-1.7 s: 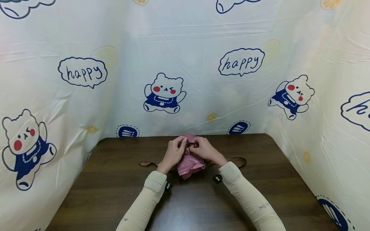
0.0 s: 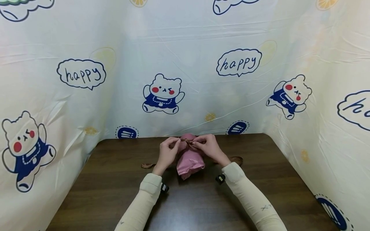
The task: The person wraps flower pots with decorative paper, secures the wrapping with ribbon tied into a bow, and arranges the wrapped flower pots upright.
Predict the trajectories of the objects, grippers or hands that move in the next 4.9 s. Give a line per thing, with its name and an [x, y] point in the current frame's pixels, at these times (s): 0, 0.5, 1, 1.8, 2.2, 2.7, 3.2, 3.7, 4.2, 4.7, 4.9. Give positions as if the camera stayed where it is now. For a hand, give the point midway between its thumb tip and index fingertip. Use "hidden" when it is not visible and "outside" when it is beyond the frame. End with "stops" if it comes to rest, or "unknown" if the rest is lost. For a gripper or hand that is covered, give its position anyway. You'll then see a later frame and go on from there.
flower pot wrapped in pink paper: [190, 158] [190, 158] [190, 158] [190, 158] [190, 158] [190, 158] [190, 158] [189, 157] [190, 151] [194, 149] [193, 151]
brown satin ribbon: [188, 142] [187, 143] [187, 145] [188, 152] [188, 152] [188, 151] [188, 151] [189, 151] [190, 155] [192, 162] [192, 165]
left hand: [175, 140] [171, 141] [164, 142] [160, 155] [160, 155] [161, 157] [172, 156] [177, 159] [180, 156] [182, 152] [183, 155]
right hand: [187, 143] [191, 141] [195, 142] [202, 153] [204, 152] [204, 153] [197, 155] [195, 158] stops

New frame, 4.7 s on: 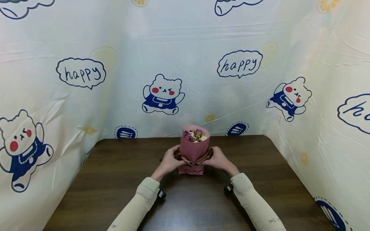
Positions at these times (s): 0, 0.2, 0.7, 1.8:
left hand: [181, 153] [182, 156] [182, 161] unknown

